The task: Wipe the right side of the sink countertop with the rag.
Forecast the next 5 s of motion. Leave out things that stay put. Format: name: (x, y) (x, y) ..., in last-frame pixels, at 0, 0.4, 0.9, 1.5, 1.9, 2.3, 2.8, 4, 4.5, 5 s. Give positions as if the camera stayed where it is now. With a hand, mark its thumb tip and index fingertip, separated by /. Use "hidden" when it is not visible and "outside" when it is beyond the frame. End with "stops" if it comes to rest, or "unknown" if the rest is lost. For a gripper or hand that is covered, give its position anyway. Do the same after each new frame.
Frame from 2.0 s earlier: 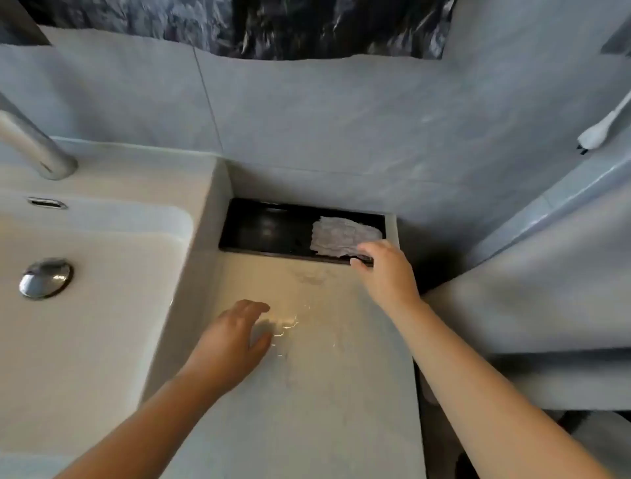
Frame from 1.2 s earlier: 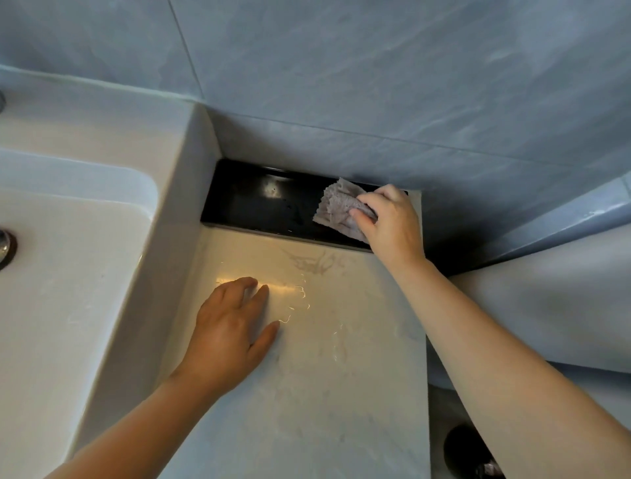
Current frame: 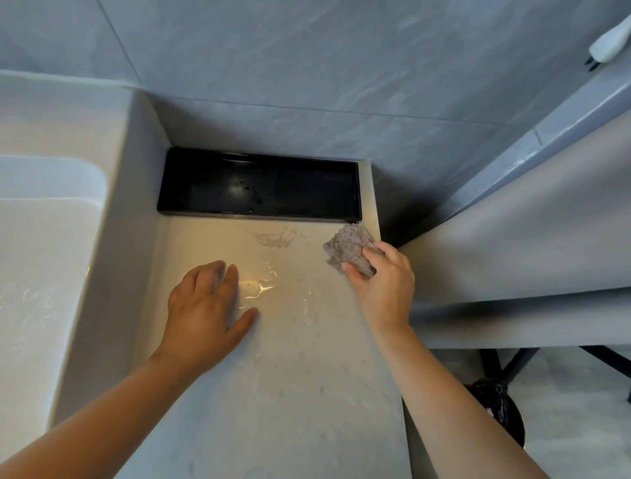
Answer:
small gray rag: (351, 249) (378, 227) (333, 270) (334, 237) (288, 305) (305, 233) (265, 300) (234, 240) (208, 294) (166, 229)
left hand: (255, 306)/(231, 274) (255, 305)/(231, 273) (254, 307)/(231, 268) (253, 309)/(231, 266) (224, 336)/(206, 297) (220, 342)/(196, 304) (219, 346)/(196, 304) (207, 385)/(173, 347) (203, 380)/(173, 346) (194, 404)/(170, 369)
right hand: (346, 265)/(362, 252) (380, 239)/(381, 236) (340, 282)/(343, 265) (344, 244)/(345, 229) (301, 312)/(299, 294) (319, 239)/(318, 224) (279, 308)/(277, 288) (253, 246)/(250, 232) (228, 298)/(222, 282) (184, 234)/(180, 221)

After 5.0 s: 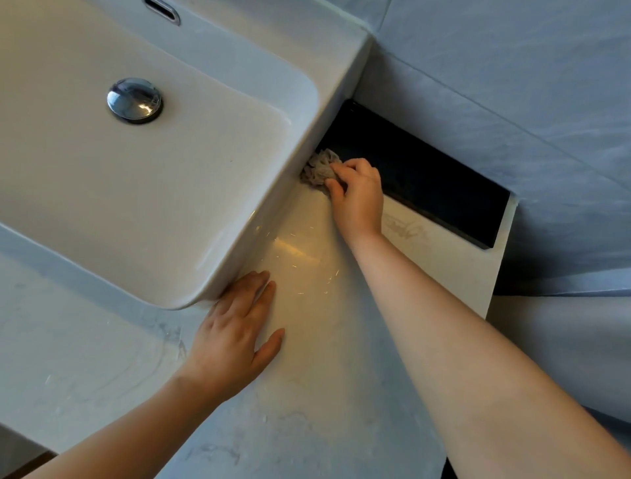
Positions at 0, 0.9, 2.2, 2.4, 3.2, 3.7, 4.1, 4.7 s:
small gray rag: (321, 169) (317, 172) (288, 217) (253, 273) (315, 267) (341, 287) (363, 280) (373, 351)
left hand: (281, 329)/(267, 289) (244, 357)/(240, 318) (214, 372)/(218, 332) (204, 377)/(207, 331) (206, 380)/(207, 334) (207, 382)/(206, 336) (214, 386)/(208, 336) (248, 421)/(245, 362)
right hand: (330, 181)/(330, 168) (321, 184)/(322, 170) (291, 230)/(293, 215) (259, 288)/(260, 273) (321, 281)/(326, 263) (349, 305)/(354, 287) (367, 295)/(374, 279) (379, 372)/(387, 350)

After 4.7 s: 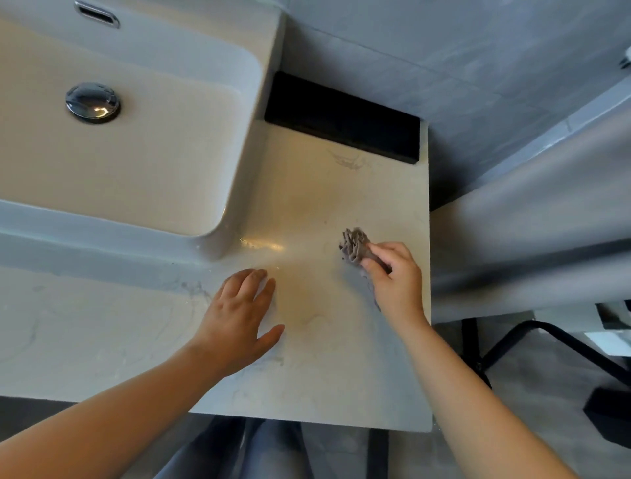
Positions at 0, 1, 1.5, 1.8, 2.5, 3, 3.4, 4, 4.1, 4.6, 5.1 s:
small gray rag: (357, 248) (384, 267) (409, 235) (400, 271) (431, 265) (403, 319) (392, 352) (389, 288) (381, 305) (383, 301) (353, 283)
left hand: (282, 326)/(262, 295) (300, 336)/(277, 298) (321, 347)/(297, 315) (321, 351)/(299, 315) (327, 354)/(299, 313) (328, 356)/(298, 313) (329, 364)/(303, 314) (301, 390)/(275, 340) (301, 390)/(274, 339) (296, 390)/(274, 341) (292, 390)/(274, 342)
right hand: (366, 260)/(367, 244) (394, 279)/(396, 265) (417, 245)/(419, 233) (408, 283)/(409, 269) (439, 276)/(441, 262) (410, 335)/(412, 317) (404, 366)/(406, 346) (395, 302)/(397, 286) (387, 320)/(389, 304) (392, 315)/(393, 298) (360, 297)/(361, 280)

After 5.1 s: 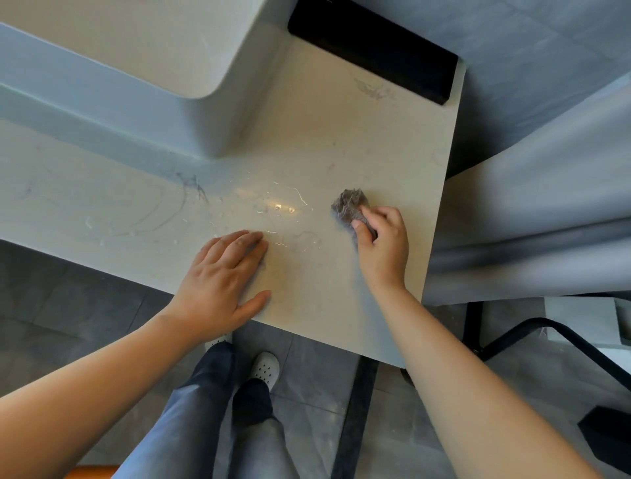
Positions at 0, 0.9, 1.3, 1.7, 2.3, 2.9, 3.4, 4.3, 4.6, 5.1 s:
small gray rag: (352, 208) (337, 177) (287, 229) (315, 161) (261, 212) (276, 142) (230, 215) (215, 185) (195, 217) (365, 259)
left hand: (269, 292)/(260, 248) (222, 274)/(212, 236) (223, 274)/(212, 238) (224, 279)/(212, 239) (220, 271)/(214, 239) (175, 253)/(166, 221) (178, 258)/(165, 222) (181, 264)/(167, 226) (183, 267)/(168, 225) (229, 306)/(228, 264)
right hand: (357, 223)/(361, 207) (341, 188)/(345, 175) (298, 243)/(297, 227) (322, 174)/(325, 161) (274, 226)/(272, 209) (283, 153)/(286, 140) (246, 225)/(243, 207) (224, 194)/(220, 178) (207, 224)/(199, 206) (372, 271)/(375, 255)

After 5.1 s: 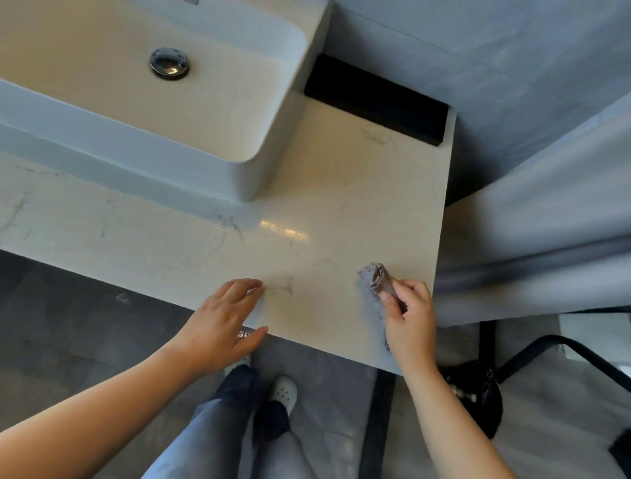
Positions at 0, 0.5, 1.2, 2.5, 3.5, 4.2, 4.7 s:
small gray rag: (378, 283) (386, 320) (390, 296) (307, 283) (294, 260) (212, 312) (258, 245)
left hand: (267, 326)/(262, 290) (297, 354)/(289, 318) (272, 361)/(266, 323) (209, 331)/(203, 293) (165, 311)/(162, 278) (155, 318)/(158, 280) (154, 320)/(159, 279)
right hand: (385, 294)/(386, 280) (390, 336)/(395, 321) (394, 308)/(398, 295) (310, 296)/(315, 281) (297, 272)/(303, 257) (218, 316)/(220, 304) (259, 257)/(267, 242)

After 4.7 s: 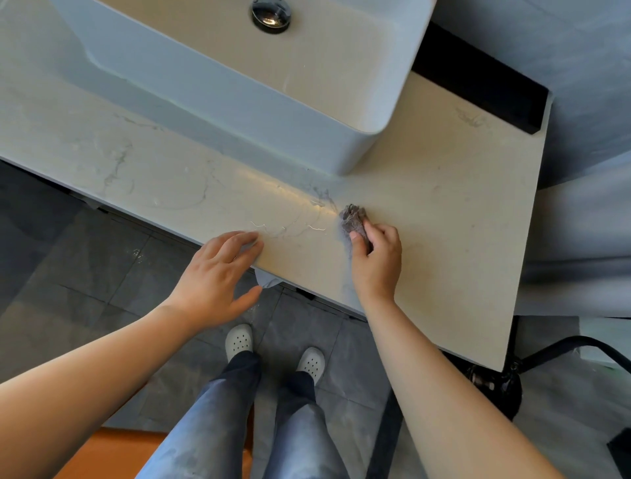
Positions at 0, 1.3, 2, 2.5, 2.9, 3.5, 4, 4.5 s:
small gray rag: (354, 222) (324, 197) (272, 259) (333, 185) (318, 178) (286, 193) (239, 257) (296, 169)
left hand: (259, 288)/(257, 248) (234, 258)/(221, 229) (224, 254)/(221, 223) (232, 261)/(222, 223) (234, 263)/(222, 224) (230, 258)/(221, 223) (176, 230)/(157, 194) (171, 235)/(158, 199)
right hand: (355, 235)/(362, 221) (327, 209)/(331, 193) (283, 268)/(282, 249) (339, 191)/(340, 178) (322, 187)/(327, 176) (294, 205)/(298, 188) (253, 263)/(255, 246) (299, 178)/(306, 165)

